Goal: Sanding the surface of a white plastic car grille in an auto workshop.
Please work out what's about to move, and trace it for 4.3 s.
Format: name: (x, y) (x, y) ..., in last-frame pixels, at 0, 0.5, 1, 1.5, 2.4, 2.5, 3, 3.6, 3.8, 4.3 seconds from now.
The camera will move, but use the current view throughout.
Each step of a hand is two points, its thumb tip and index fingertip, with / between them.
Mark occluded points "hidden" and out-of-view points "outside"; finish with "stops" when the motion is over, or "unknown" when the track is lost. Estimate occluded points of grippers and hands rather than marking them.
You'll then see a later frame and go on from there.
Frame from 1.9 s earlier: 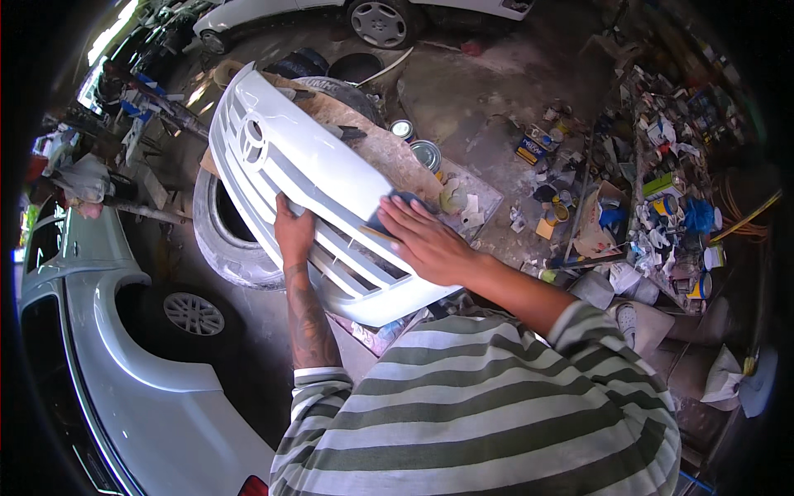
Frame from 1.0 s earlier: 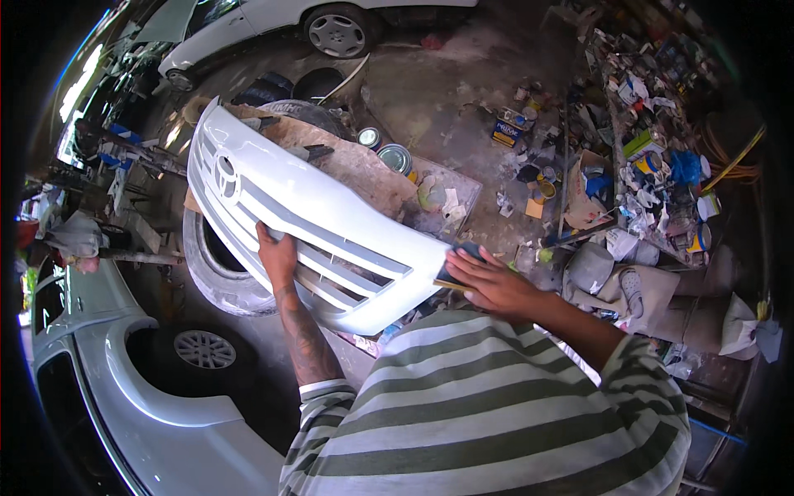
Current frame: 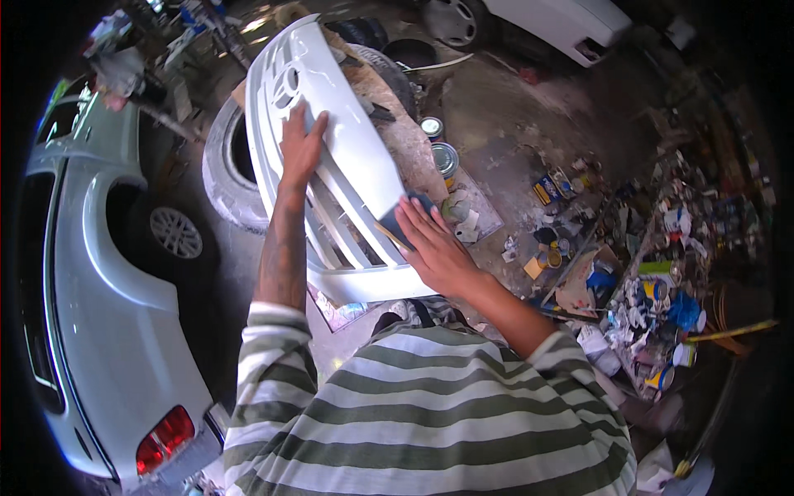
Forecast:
dark sandpaper-wrapped sanding block: (406, 219) (441, 272) (432, 261) (411, 228) (424, 253) (441, 283) (422, 242) (419, 250) (458, 272) (428, 246)
left hand: (322, 118)/(305, 104) (310, 118)/(297, 104) (314, 116)/(287, 102) (313, 117)/(288, 101) (329, 120)/(302, 86) (327, 117)/(304, 83) (332, 116)/(306, 82) (322, 114)/(301, 83) (327, 113)/(305, 83) (330, 112)/(308, 82)
right hand: (414, 264)/(407, 219) (443, 296)/(426, 263) (438, 288)/(425, 252) (420, 263)/(407, 225) (415, 269)/(418, 228) (426, 307)/(434, 268) (418, 274)/(422, 243) (417, 278)/(419, 251) (438, 285)/(443, 258) (420, 270)/(424, 248)

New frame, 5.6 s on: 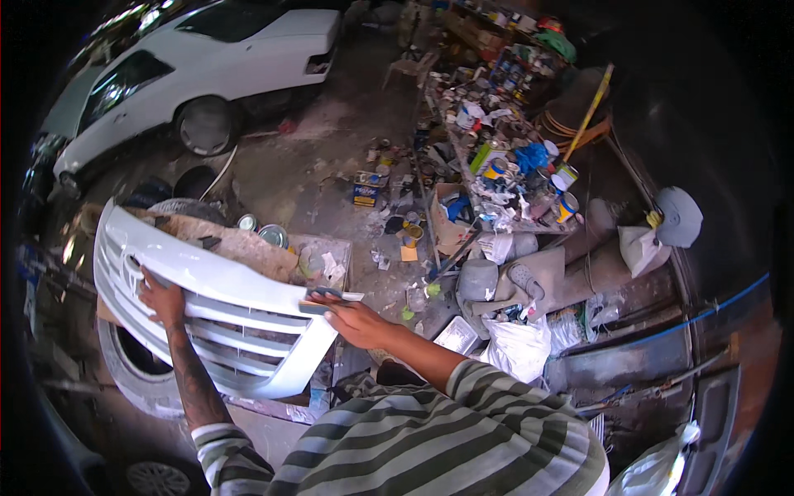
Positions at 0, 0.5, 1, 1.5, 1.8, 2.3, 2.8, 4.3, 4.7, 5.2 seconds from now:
dark sandpaper-wrapped sanding block: (321, 300) (337, 305) (336, 308) (356, 309) (354, 313) (356, 315) (403, 263) (276, 162) (207, 185) (202, 208)
left hand: (173, 283)/(142, 268) (176, 282)/(143, 265) (176, 283)/(142, 267) (175, 280)/(141, 266) (176, 277)/(141, 266) (174, 278)/(140, 265) (174, 283)/(140, 272) (167, 340)/(159, 357) (188, 330)/(191, 357) (191, 320)/(199, 348)
right hand: (339, 315)/(327, 300) (340, 322)/(322, 302) (342, 331)/(324, 307) (350, 339)/(341, 308) (352, 348)/(340, 317) (357, 345)/(340, 321) (417, 261)/(430, 283) (276, 156)/(272, 159) (206, 185)/(197, 186) (224, 212)/(219, 216)

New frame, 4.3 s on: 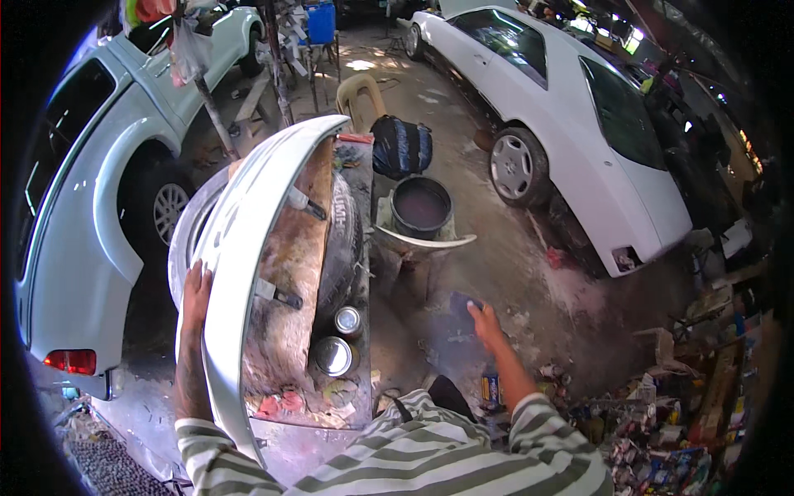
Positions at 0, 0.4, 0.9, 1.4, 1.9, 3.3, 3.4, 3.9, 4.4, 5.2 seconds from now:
dark sandpaper-wrapped sanding block: (465, 306) (432, 216) (425, 211) (403, 188) (228, 340) (240, 435) (231, 428) (206, 412) (225, 428) (235, 435)
left hand: (208, 272)/(200, 261) (199, 308)/(191, 309) (198, 317)/(193, 322) (198, 320)/(194, 326) (224, 366)/(198, 366) (250, 432)/(221, 419) (243, 427)/(214, 414) (222, 409)/(199, 401) (241, 427)/(214, 416) (248, 427)/(215, 417)
right hand: (470, 304)/(470, 297) (431, 214)/(428, 203) (428, 239)/(423, 233) (396, 178)/(392, 180) (238, 354)/(211, 340) (227, 263)/(233, 237) (223, 270)/(230, 243) (219, 255)/(226, 230) (223, 257)/(228, 227) (225, 252)/(228, 227)

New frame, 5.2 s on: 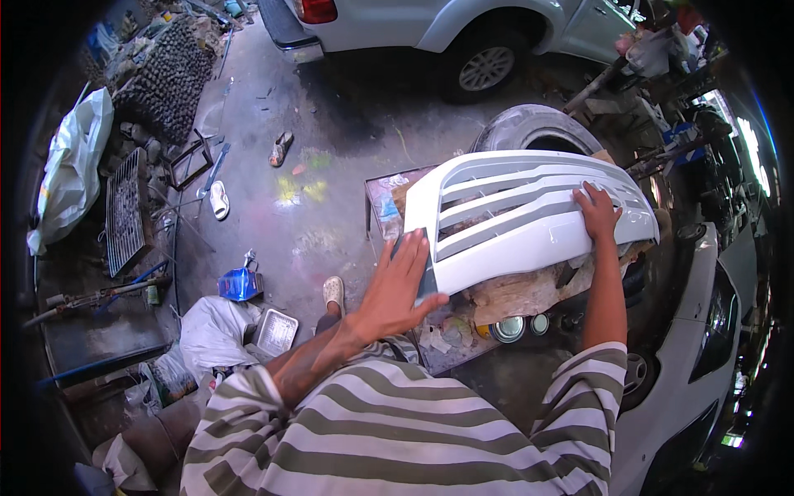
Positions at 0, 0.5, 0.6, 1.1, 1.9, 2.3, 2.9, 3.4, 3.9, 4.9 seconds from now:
dark sandpaper-wrapped sanding block: (416, 263) (418, 246) (419, 211) (416, 241) (402, 304) (405, 298) (414, 283) (418, 248) (413, 276) (408, 258)
left hand: (444, 281)/(423, 228) (445, 266)/(424, 217) (447, 238)/(423, 196) (442, 264)/(420, 214) (433, 330)/(411, 266) (439, 333)/(421, 273) (447, 305)/(424, 252) (448, 278)/(424, 228) (443, 301)/(424, 248) (439, 304)/(420, 244)

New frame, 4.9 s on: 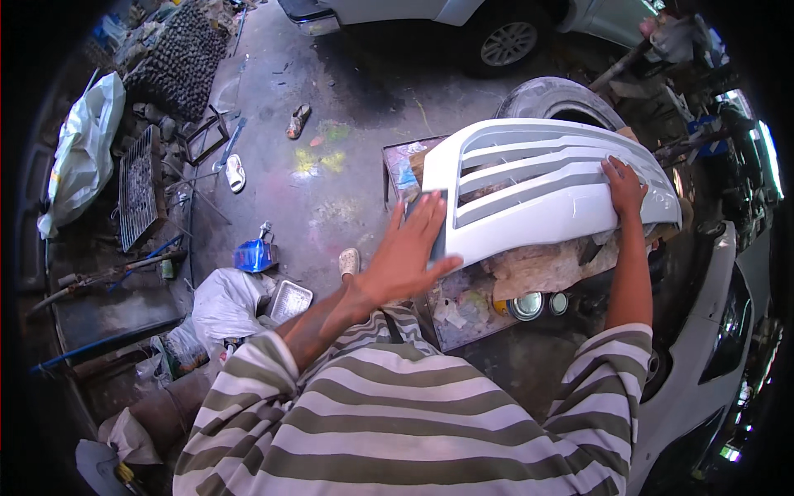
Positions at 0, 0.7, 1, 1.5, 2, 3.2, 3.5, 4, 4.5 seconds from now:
dark sandpaper-wrapped sanding block: (427, 223) (431, 200) (434, 221) (434, 200) (421, 260) (426, 219) (420, 200) (412, 274) (433, 239)
left hand: (458, 273)/(440, 209) (462, 234)/(444, 184) (463, 249)/(446, 196) (469, 238)/(446, 183) (461, 296)/(440, 231) (441, 246)/(430, 194) (445, 239)/(434, 186) (442, 316)/(431, 254) (461, 299)/(447, 233)

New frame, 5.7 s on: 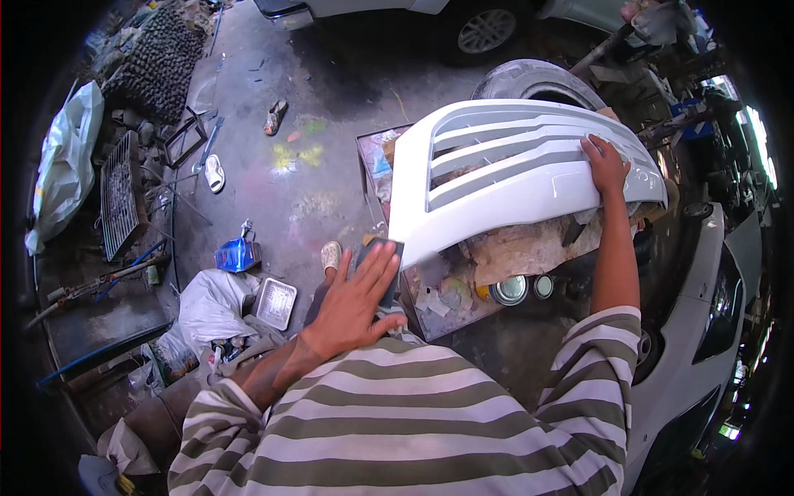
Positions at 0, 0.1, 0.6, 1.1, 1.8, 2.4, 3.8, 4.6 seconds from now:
dark sandpaper-wrapped sanding block: (390, 244) (388, 246) (377, 275) (400, 257) (395, 233) (399, 218) (376, 276) (397, 238)

